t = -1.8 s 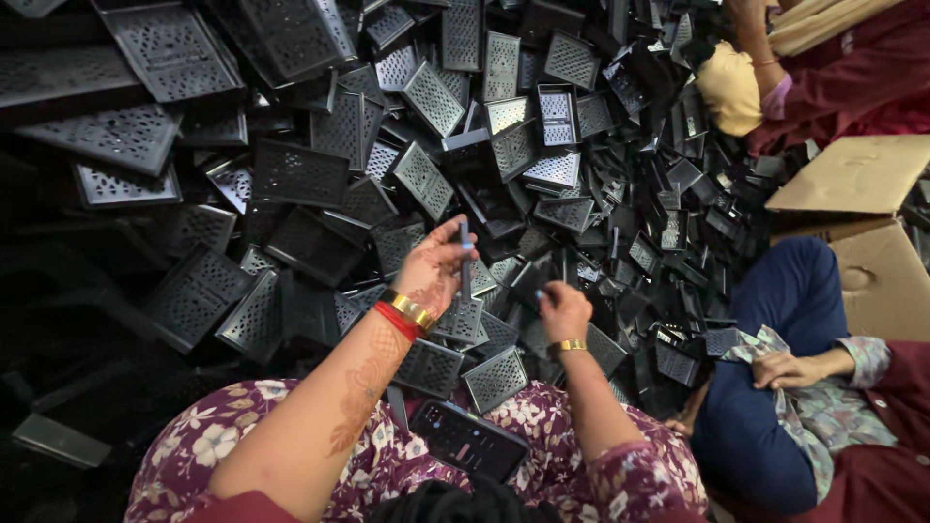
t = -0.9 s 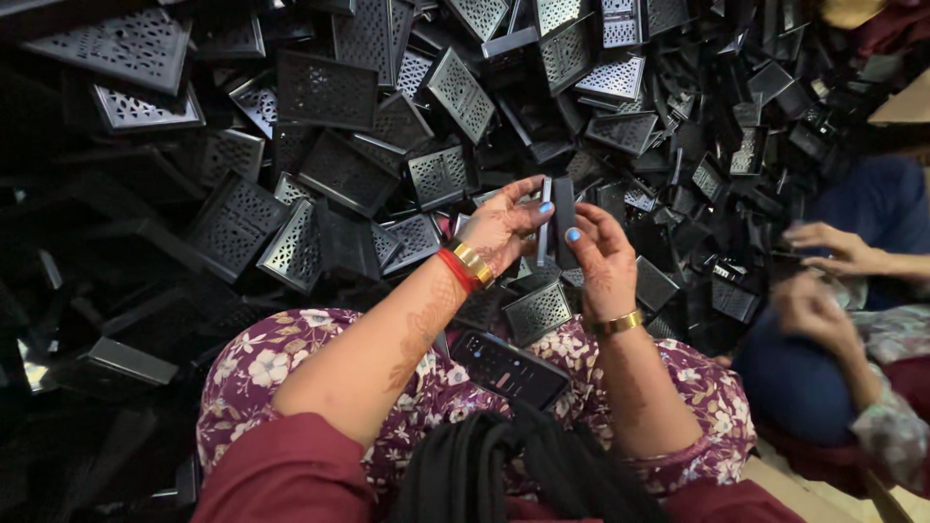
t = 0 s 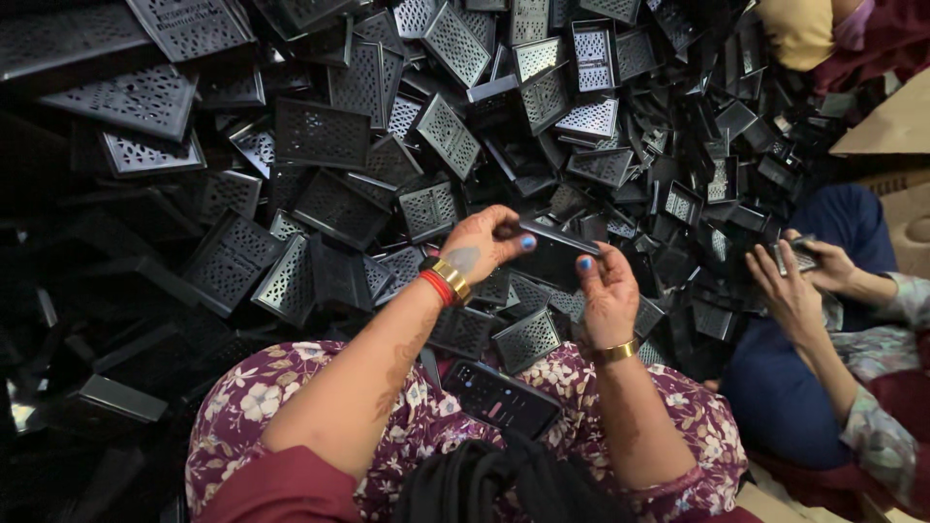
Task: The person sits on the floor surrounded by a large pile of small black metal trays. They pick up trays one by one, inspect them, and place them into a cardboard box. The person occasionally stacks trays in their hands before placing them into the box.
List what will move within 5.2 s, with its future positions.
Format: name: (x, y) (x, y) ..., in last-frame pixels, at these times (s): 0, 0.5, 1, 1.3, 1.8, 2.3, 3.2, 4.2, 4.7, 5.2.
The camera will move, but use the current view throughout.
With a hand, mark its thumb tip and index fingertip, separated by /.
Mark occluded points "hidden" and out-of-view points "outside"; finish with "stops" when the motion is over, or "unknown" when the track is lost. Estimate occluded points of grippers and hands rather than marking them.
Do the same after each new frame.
small black perforated tray: (558, 237) (491, 229) (527, 233) stops
small black perforated tray: (549, 260) (491, 235) (527, 237) stops
small black perforated tray: (589, 118) (589, 118) (589, 118) (590, 118) (581, 205) (592, 222) (473, 192) (535, 286) (556, 283) (563, 290)
small black perforated tray: hidden hidden hidden hidden hidden hidden hidden (582, 284) (612, 286) (571, 293)
left hand: (528, 237)/(517, 221) (456, 164)/(452, 157) (463, 171)/(458, 160) (470, 179)/(465, 167) (471, 183)/(468, 174) (520, 208)/(510, 186) (440, 166)/(475, 157) (494, 263)/(493, 229) (516, 281)/(517, 247) (525, 290)/(517, 255)
right hand: (583, 259)/(589, 242) (523, 218)/(520, 216) (579, 183)/(594, 144) (590, 184)/(599, 144) (573, 249)/(593, 232) (574, 249)/(603, 225) (592, 214)/(594, 218) (552, 292)/(544, 279) (588, 302)/(580, 284) (540, 315)/(545, 284)

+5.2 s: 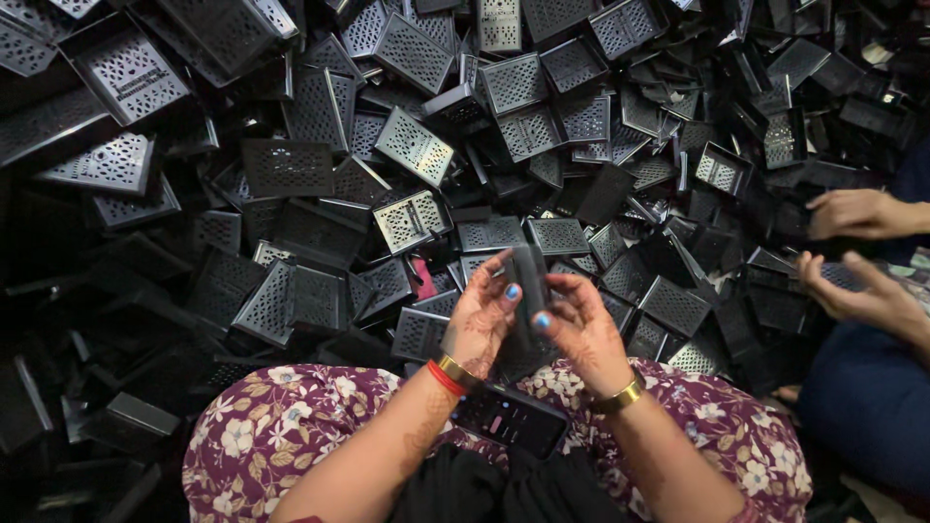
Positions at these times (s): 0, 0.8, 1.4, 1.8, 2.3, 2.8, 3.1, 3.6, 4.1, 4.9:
small black perforated tray: (519, 291) (517, 294) (567, 257) (512, 282) (515, 252) stops
small black perforated tray: (533, 293) (524, 296) (563, 264) (511, 287) (514, 259) stops
small black perforated tray: hidden hidden hidden hidden (680, 256) (681, 252) (559, 323) (471, 273) (524, 316) (545, 316)
small black perforated tray: hidden hidden hidden hidden hidden hidden hidden (649, 265) (530, 331) (552, 326)
left hand: (515, 292)/(513, 255) (509, 290)/(488, 247) (479, 281)/(471, 250) (454, 350)/(455, 282) (446, 307)/(431, 242) (405, 235)/(385, 204) (572, 350)/(540, 263) (433, 235)/(480, 213) (521, 272)/(531, 248) (548, 297)/(540, 255)
right hand: (545, 318)/(552, 283) (524, 339)/(534, 285) (579, 290)/(599, 257) (544, 295)/(556, 253) (653, 293)/(653, 275) (669, 287)/(690, 274) (595, 313)/(574, 305) (653, 276)/(658, 275) (543, 380)/(553, 319) (549, 359)/(572, 305)

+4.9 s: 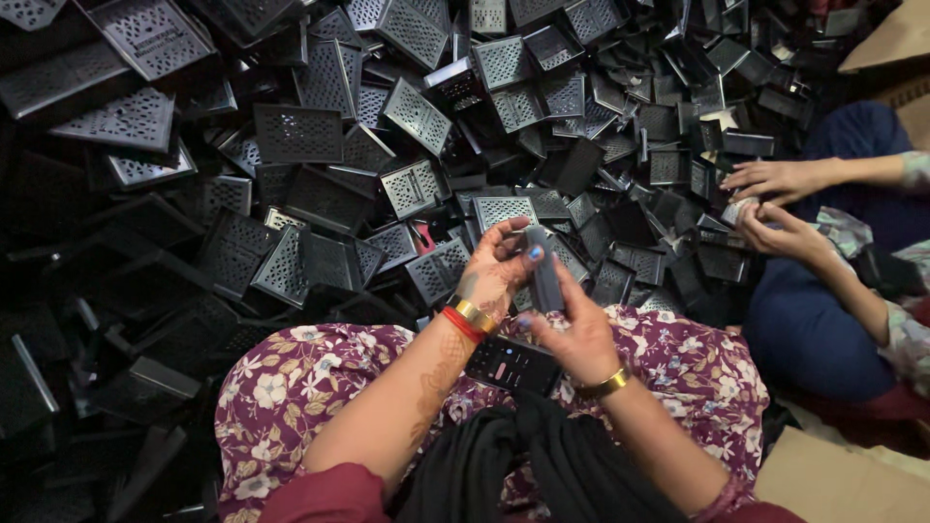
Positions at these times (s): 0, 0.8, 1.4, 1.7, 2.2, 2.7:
small black perforated tray: (538, 267) (531, 284) (501, 290) hidden hidden hidden
small black perforated tray: (548, 272) (532, 290) (503, 294) hidden hidden hidden
small black perforated tray: hidden hidden (599, 245) (560, 246) (507, 234) (502, 226)
small black perforated tray: hidden hidden hidden hidden (587, 220) (589, 247)
left hand: (535, 255)/(524, 220) (497, 221)/(476, 190) (499, 224)/(482, 193) (548, 265)/(524, 203) (494, 220)/(493, 192) (522, 232)/(516, 200)
right hand: (539, 310)/(555, 262) (558, 278)/(558, 250) (589, 268)/(620, 249) (578, 242)/(582, 211) (582, 217)/(610, 232) (602, 238)/(602, 228)

